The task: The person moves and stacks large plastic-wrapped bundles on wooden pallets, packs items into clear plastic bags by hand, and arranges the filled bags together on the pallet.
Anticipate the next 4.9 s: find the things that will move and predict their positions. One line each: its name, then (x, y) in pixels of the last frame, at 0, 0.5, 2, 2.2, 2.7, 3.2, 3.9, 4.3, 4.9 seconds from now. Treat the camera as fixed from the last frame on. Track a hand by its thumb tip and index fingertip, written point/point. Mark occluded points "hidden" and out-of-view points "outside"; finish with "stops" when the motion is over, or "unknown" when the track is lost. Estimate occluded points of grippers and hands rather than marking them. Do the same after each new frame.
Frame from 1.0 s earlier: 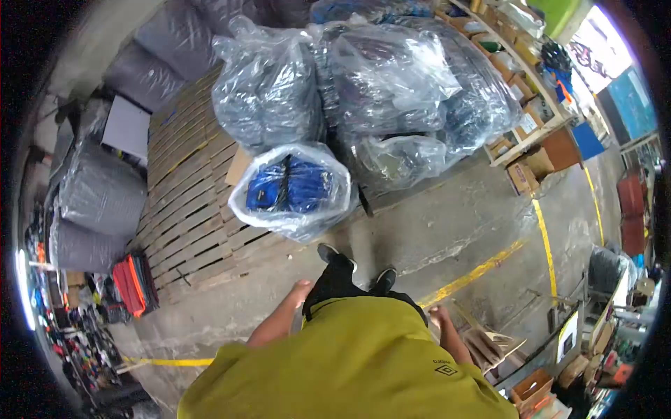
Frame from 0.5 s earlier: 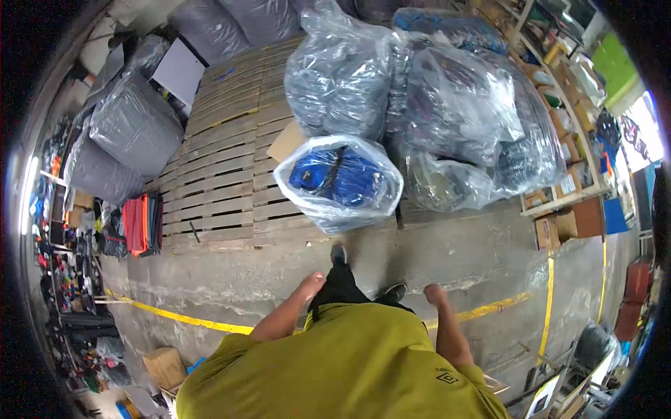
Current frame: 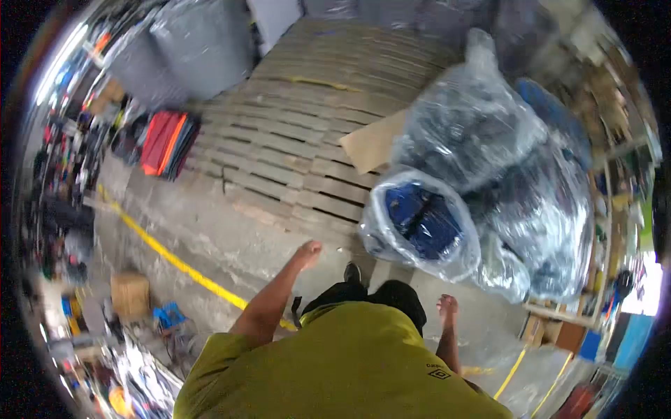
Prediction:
clear plastic bag of purple items: hidden hidden (467, 89) (467, 89) (472, 87) (476, 73) (415, 31) (418, 30) (434, 16)
left hand: (321, 251)/(320, 251) (280, 241)/(283, 246) (401, 16)/(410, 13) (440, 21)/(455, 18) (472, 58)/(487, 64) (450, 38)/(449, 42) (374, 14)/(375, 18) (395, 5)/(395, 9) (400, 9)/(401, 12)
right hand: (442, 297)/(441, 294) (359, 167)/(360, 166) (441, 41)/(468, 42) (440, 78)/(460, 85) (420, 57)/(414, 60) (418, 52)/(412, 54) (410, 22)/(422, 34) (381, 32)/(380, 36) (388, 6)/(383, 7)

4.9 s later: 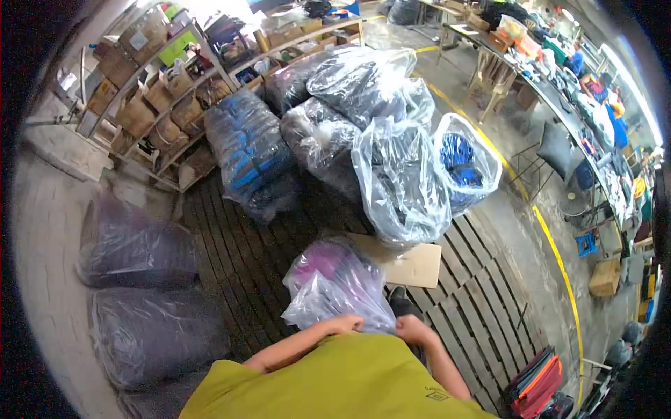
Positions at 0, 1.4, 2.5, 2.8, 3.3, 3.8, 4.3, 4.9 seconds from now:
clear plastic bag of purple items: (335, 285) (359, 267) (321, 307) (352, 300) (359, 288) (430, 278) (548, 227) hidden
large clear plastic bag of dark items: (402, 183) (439, 226) (423, 238) (425, 232) (427, 227) stops
left hand: (359, 332)/(359, 327) (443, 285)/(437, 287) (374, 332)/(369, 334) (396, 311)/(390, 312) (380, 300)/(362, 296) (410, 269)/(387, 270) (558, 209)/(560, 198) (596, 100)/(596, 95)
right hand: (395, 331)/(404, 331) (467, 282)/(469, 281) (456, 303)/(457, 302) (447, 294)/(450, 289) (482, 298)/(480, 299) (520, 300)/(518, 300) (558, 221)/(555, 221) (551, 221)/(551, 222)

